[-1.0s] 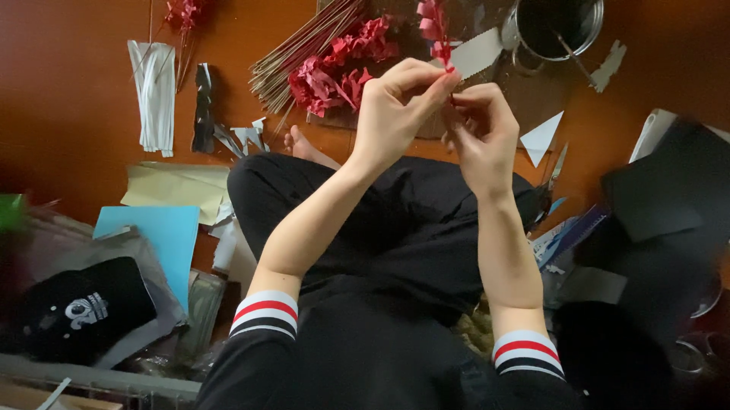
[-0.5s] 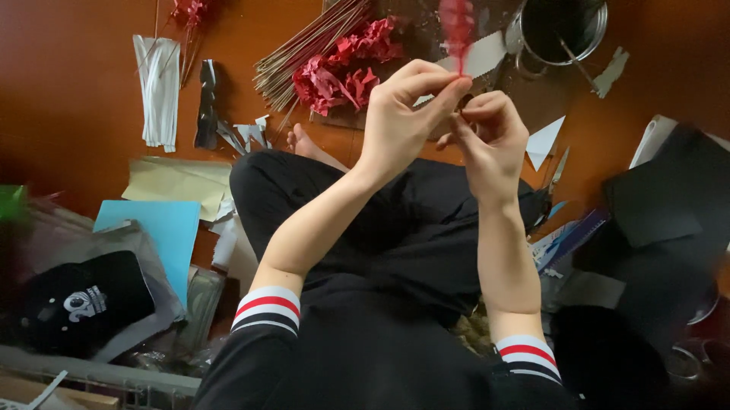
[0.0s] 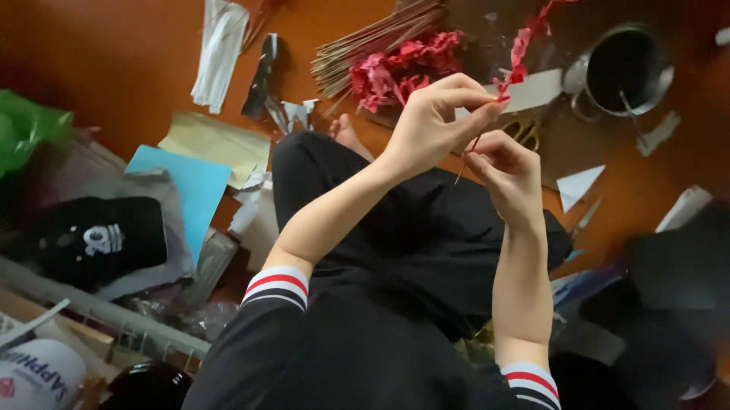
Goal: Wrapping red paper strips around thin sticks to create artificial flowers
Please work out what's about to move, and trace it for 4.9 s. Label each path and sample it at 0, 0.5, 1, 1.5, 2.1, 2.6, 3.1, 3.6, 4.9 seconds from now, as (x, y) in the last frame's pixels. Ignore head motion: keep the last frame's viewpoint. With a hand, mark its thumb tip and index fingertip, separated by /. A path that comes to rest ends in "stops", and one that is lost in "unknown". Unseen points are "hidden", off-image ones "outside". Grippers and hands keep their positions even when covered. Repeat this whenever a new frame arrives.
red paper flower on a stick: (514, 71) (409, 27) outside outside hidden hidden hidden hidden hidden
thin red-tipped wooden stick: hidden hidden hidden hidden hidden (391, 107) (517, 184) (506, 180) hidden
crinkled red paper strip: hidden hidden hidden hidden hidden hidden (390, 76) (381, 86) (452, 104)
left hand: (496, 109)/(505, 106) (389, 87)/(387, 81) (255, 14)/(249, 6) (363, 61)/(357, 53) (343, 69)/(344, 67) (391, 112)/(396, 107) (401, 99)/(401, 98) (373, 92)/(380, 81) (451, 104)/(454, 100)
right hand: (467, 152)/(468, 157) (377, 111)/(387, 113) (316, 144)/(318, 130) (326, 140)/(322, 128) (339, 136)/(330, 125) (414, 86)/(415, 72) (500, 172)/(479, 168) (490, 179)/(472, 175) (460, 110)/(471, 90)

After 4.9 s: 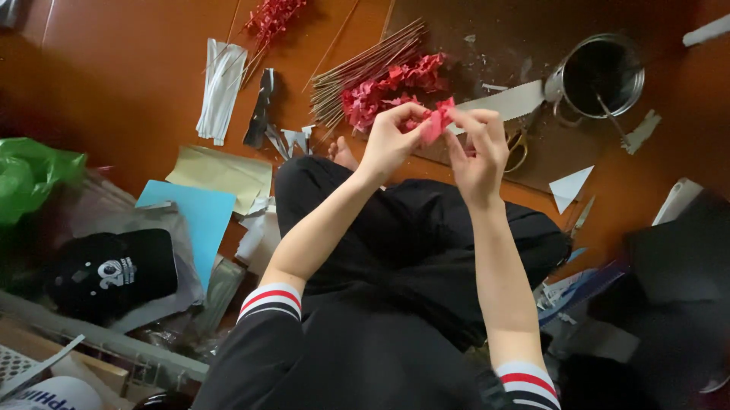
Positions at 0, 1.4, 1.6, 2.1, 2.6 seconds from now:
thin red-tipped wooden stick: hidden (600, 129) (599, 132) (584, 116) (573, 135)
crinkled red paper strip: (436, 121) (410, 139) (415, 137) (418, 146) (423, 164)
left hand: (435, 120)/(438, 117) (420, 125)/(424, 124) (423, 127)/(426, 125) (426, 141)/(425, 137) (436, 147)/(436, 150)
right hand: (443, 125)/(450, 107) (594, 113)/(590, 110) (593, 113)/(582, 111) (590, 133)/(581, 131) (579, 152)/(569, 150)

